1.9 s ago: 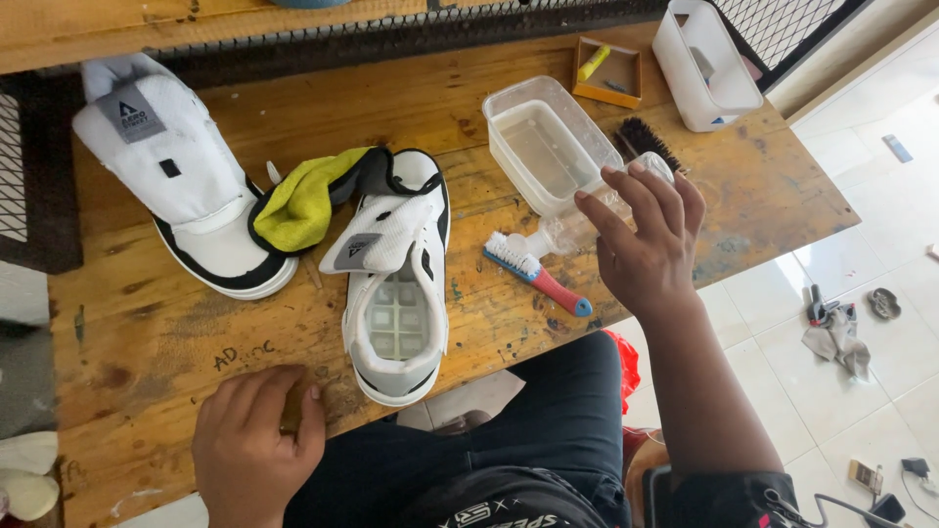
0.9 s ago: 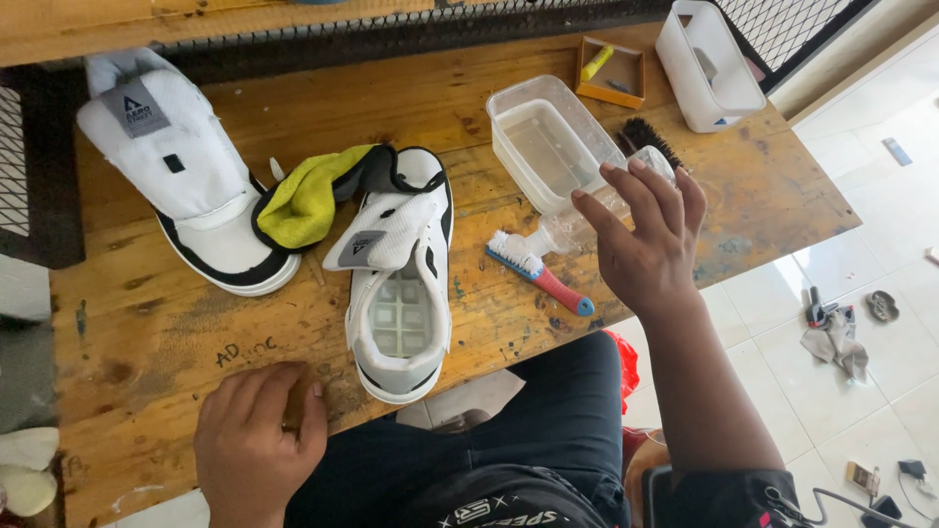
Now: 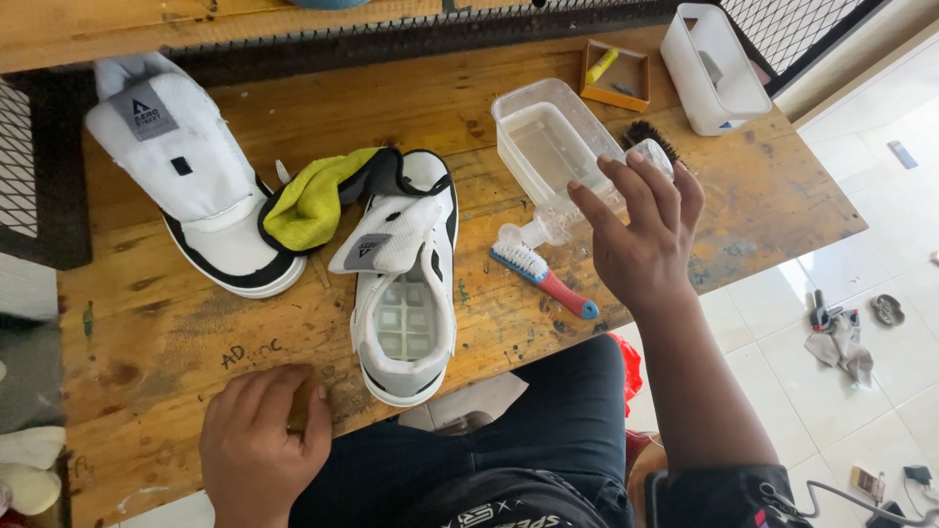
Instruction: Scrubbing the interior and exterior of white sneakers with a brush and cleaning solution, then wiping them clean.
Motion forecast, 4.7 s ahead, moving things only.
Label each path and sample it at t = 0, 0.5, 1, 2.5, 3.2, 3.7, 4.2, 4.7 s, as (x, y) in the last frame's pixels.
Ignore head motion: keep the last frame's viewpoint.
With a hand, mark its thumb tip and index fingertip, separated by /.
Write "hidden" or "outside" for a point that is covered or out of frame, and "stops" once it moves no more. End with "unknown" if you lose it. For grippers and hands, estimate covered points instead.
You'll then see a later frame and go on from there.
clear plastic flip-top bottle: (590, 202) (588, 202) (579, 201) (631, 212) (746, 193) stops
red and blue scrub brush: (544, 280) (544, 280) (544, 280) (544, 280) (544, 280) (544, 280) (545, 274) (612, 186)
right hand: (601, 183)/(579, 187) (597, 180)/(578, 185) (593, 185)/(568, 185) (621, 231)/(651, 187) (714, 214)/(741, 201) (746, 237)/(777, 224) (549, 294)/(554, 274) (611, 202)/(620, 189)

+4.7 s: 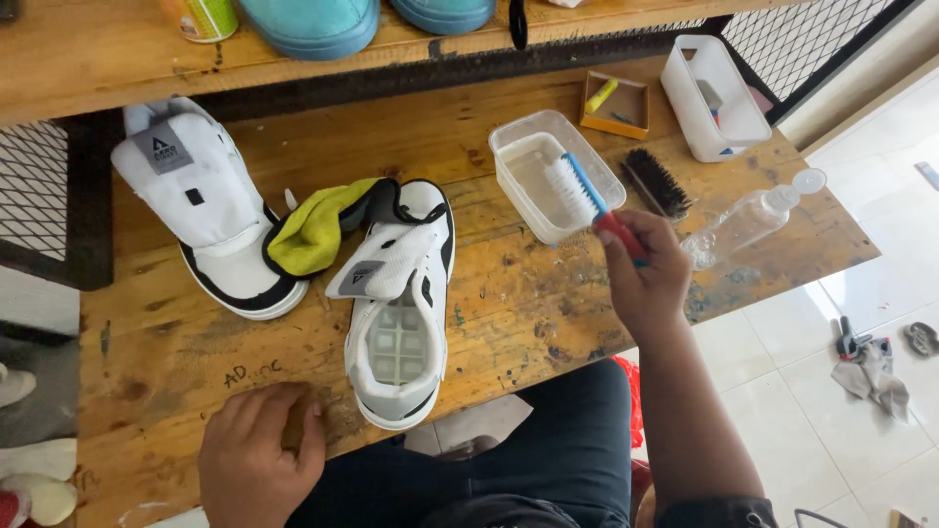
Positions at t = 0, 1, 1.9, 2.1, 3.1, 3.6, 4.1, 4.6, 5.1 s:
red and blue scrub brush: (603, 217) (591, 199) (588, 206) (587, 206) (586, 199) (589, 196) (595, 191) stops
right hand: (604, 232)/(613, 220) (609, 221)/(586, 201) (606, 215)/(580, 203) (606, 216)/(579, 204) (610, 222)/(586, 198) (614, 219)/(597, 194) (619, 208)/(606, 189) stops

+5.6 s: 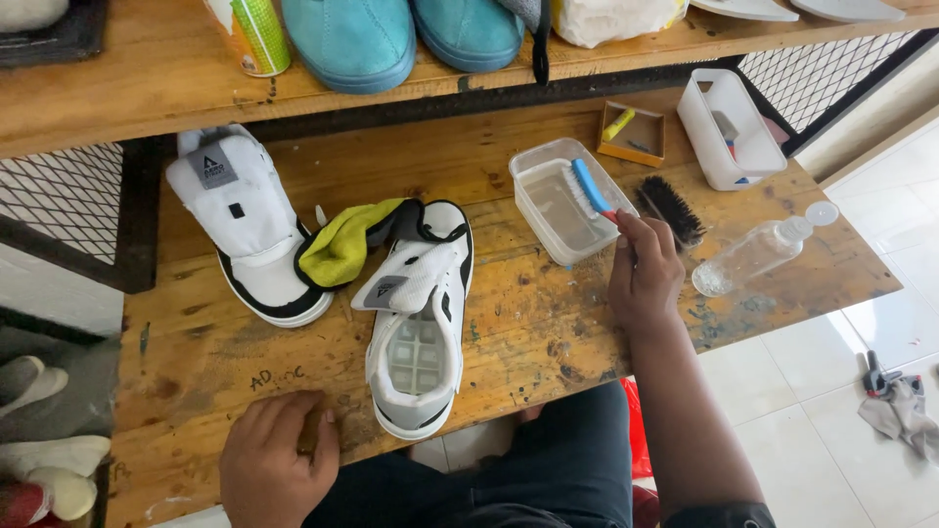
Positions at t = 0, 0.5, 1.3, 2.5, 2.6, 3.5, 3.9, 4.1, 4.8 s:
yellow and grey cloth: (352, 241) (352, 241) (352, 241) (352, 241) (352, 241) (352, 241) (352, 241) (352, 241) (382, 225)
left hand: (325, 412)/(318, 401) (327, 411)/(319, 401) (329, 413)/(321, 403) (329, 412)/(322, 404) (331, 412)/(324, 404) (346, 420)/(335, 404) (453, 433)/(367, 375) (448, 445)/(373, 369) (349, 254)/(367, 230)

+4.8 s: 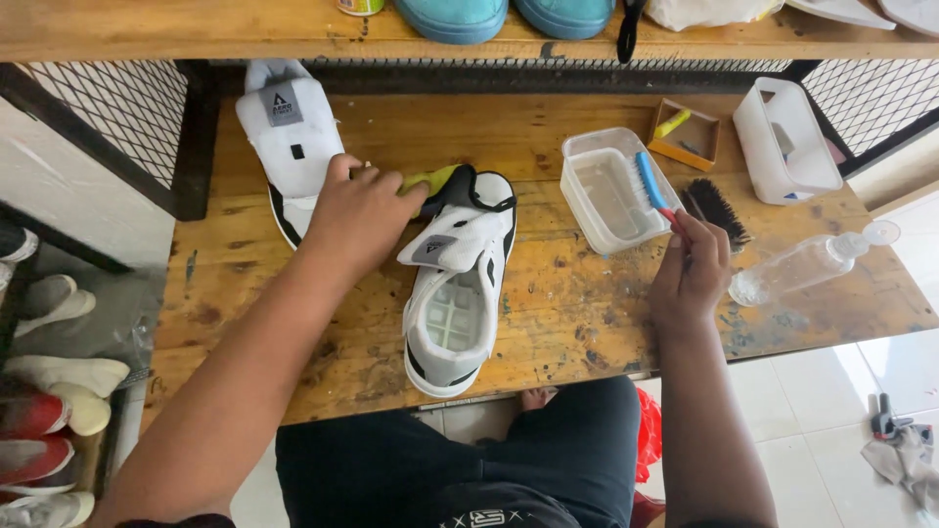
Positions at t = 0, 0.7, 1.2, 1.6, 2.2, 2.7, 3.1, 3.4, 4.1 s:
red and blue scrub brush: (665, 211) (684, 209) (678, 214) (671, 212) (667, 211) (663, 202) (670, 206) (684, 211) (675, 218)
yellow and grey cloth: (433, 186) (232, 277) (237, 295) stops
white sneaker with black trim: (456, 282) (456, 282) (456, 282) (456, 282) (458, 281) (456, 282) (438, 275) (439, 257) (445, 243)
left hand: (397, 210)/(417, 189) (211, 290)/(184, 285) (254, 322)/(193, 288) (411, 378)/(373, 315) (476, 391)/(410, 310) (468, 378)/(407, 318) (436, 365)/(372, 301) (446, 338)/(367, 274) (475, 316)/(369, 259)
right hand: (683, 233)/(682, 215) (696, 234)/(702, 213) (692, 235)/(692, 214) (689, 233)/(691, 210) (681, 229)/(681, 214) (674, 220)/(671, 196) (682, 225)/(685, 201) (694, 231)/(700, 210) (685, 240)/(689, 222)

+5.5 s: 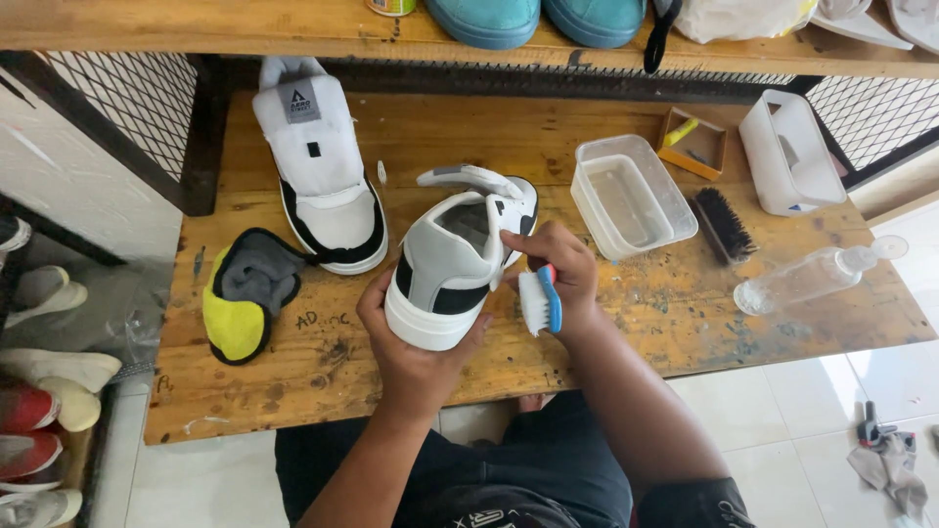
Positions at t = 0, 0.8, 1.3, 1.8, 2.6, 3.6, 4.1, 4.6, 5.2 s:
red and blue scrub brush: (544, 282) (550, 273) (536, 294) (565, 256) (511, 299) (480, 322) (550, 254) (477, 320) (479, 315)
white sneaker with black trim: (459, 255) (463, 259) (472, 267) (482, 266) (475, 257) (478, 250) (480, 255) (474, 248) (477, 244)
left hand: (494, 322)/(393, 274) (496, 326)/(401, 277) (489, 334)/(407, 282) (496, 332)/(415, 279) (492, 332)/(405, 274) (493, 337)/(408, 279) (498, 329)/(415, 274) stops
right hand: (500, 273)/(507, 238) (571, 305)/(537, 260) (554, 255)/(559, 278) (577, 214)/(601, 232) (508, 277)/(528, 272) (452, 318)/(500, 302) (553, 217)/(581, 245) (436, 329)/(468, 315) (440, 310)/(482, 315)

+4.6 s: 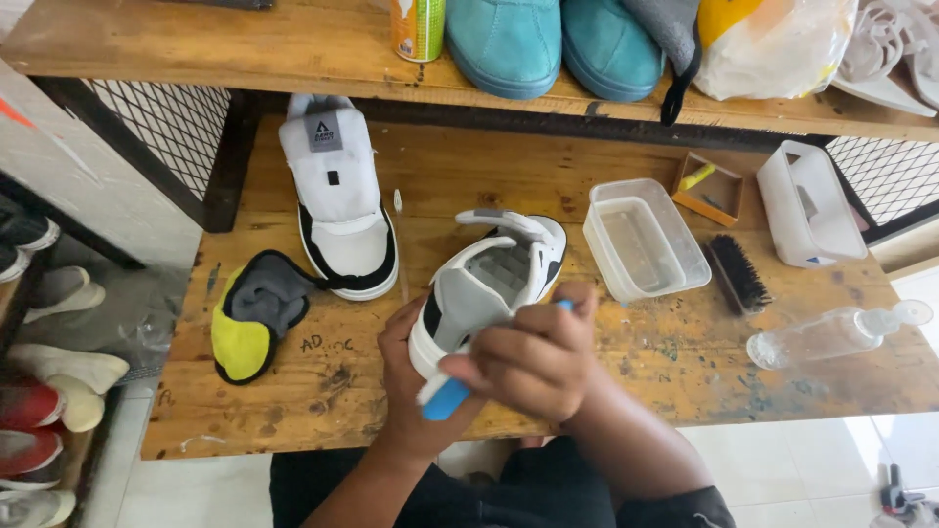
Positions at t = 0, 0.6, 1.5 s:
red and blue scrub brush: (484, 367) (487, 361) (567, 289)
right hand: (442, 374)/(475, 361) (447, 352)/(490, 361) (586, 254)/(598, 285)

